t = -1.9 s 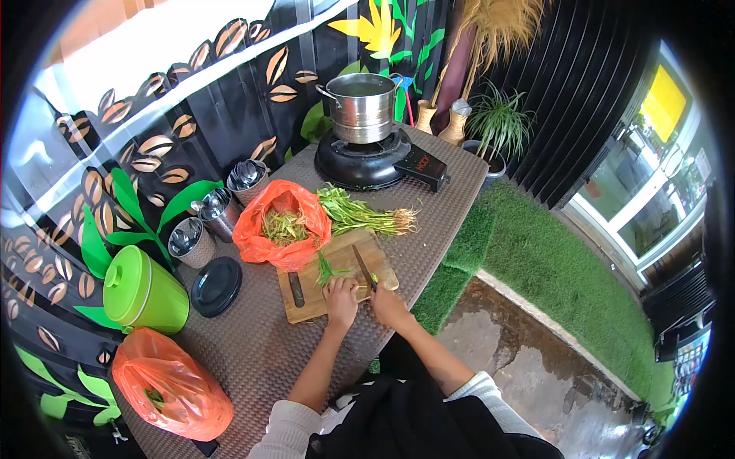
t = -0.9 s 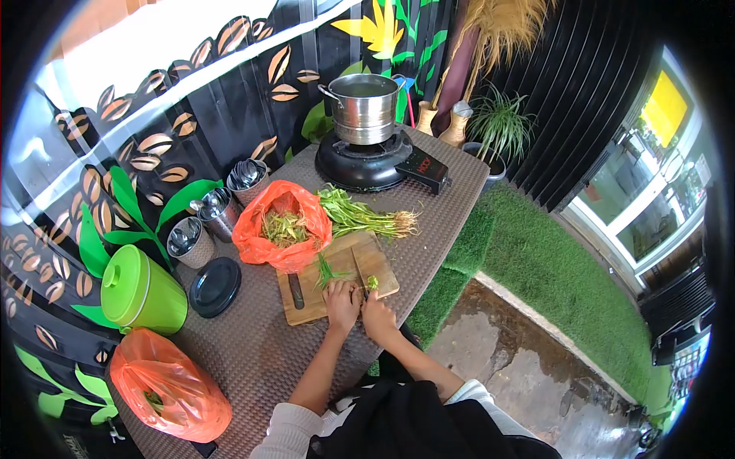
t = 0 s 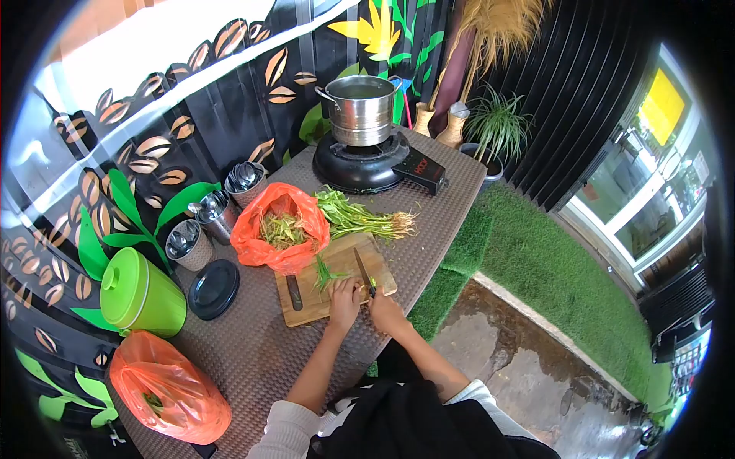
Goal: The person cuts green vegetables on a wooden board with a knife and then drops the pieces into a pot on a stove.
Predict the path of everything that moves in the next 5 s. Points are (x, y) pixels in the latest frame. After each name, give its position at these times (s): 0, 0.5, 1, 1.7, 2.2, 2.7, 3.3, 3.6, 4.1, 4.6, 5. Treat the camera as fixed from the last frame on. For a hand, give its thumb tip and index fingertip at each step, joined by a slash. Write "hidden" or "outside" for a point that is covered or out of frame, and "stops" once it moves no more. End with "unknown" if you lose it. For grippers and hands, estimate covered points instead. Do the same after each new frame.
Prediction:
left hand: (360, 286)/(359, 282) (360, 286)/(357, 281) (356, 286)/(353, 281) (355, 287)/(353, 283) (358, 286)/(355, 283) (333, 285)/(332, 278) (335, 276)/(335, 272) (336, 281)/(344, 278) (336, 275)/(338, 273) stops

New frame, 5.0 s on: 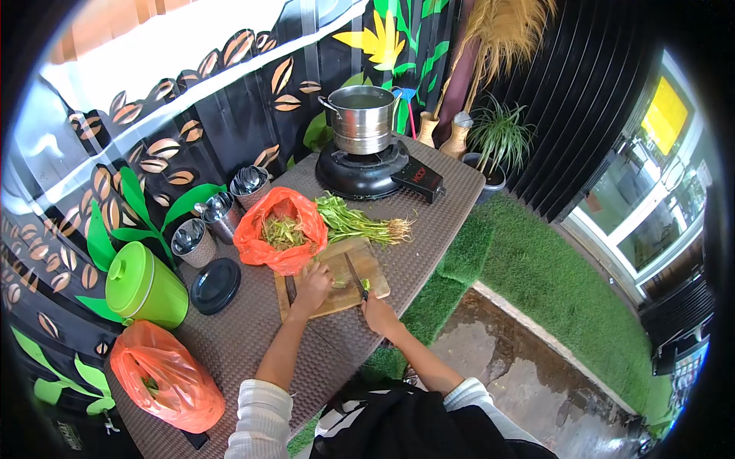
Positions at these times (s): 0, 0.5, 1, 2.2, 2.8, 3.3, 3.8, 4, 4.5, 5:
left hand: (333, 279)/(332, 277) (327, 276)/(329, 274) (341, 287)/(342, 285) (341, 291)/(340, 287) (341, 291)/(340, 287) (341, 297)/(342, 293) (349, 290)/(348, 283) (349, 290)/(348, 284) (347, 293)/(347, 286) (347, 290)/(344, 280)
right hand: (365, 297)/(374, 292) (358, 307)/(368, 302) (360, 301)/(370, 300) (353, 306)/(365, 305) (351, 299)/(361, 294) (360, 301)/(370, 298) (357, 305)/(368, 303) (359, 297)/(369, 293) (359, 302)/(369, 299) (358, 309)/(365, 304)

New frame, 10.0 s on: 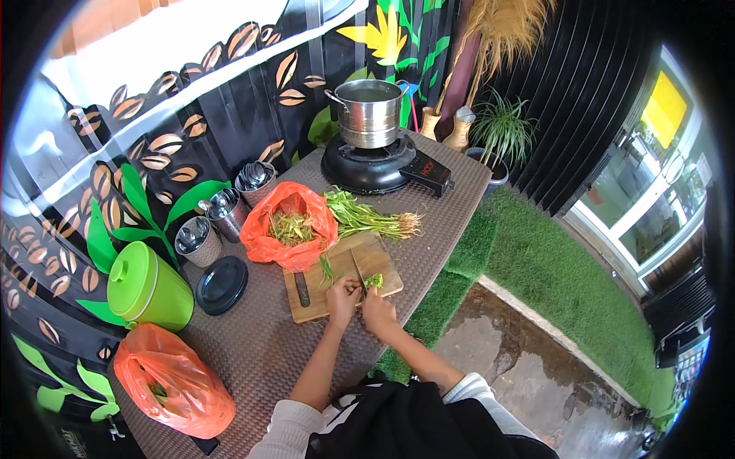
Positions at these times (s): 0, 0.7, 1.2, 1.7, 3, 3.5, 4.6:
small bunch of green stalks: (347, 287) (344, 286) (345, 289) (346, 290) (340, 283) (335, 284) (325, 280)
left hand: (359, 285)/(355, 278) (357, 287)/(354, 280) (355, 286)/(351, 278) (354, 288)/(351, 280) (357, 284)/(356, 280) (326, 282)/(332, 275) (332, 292)/(333, 288)

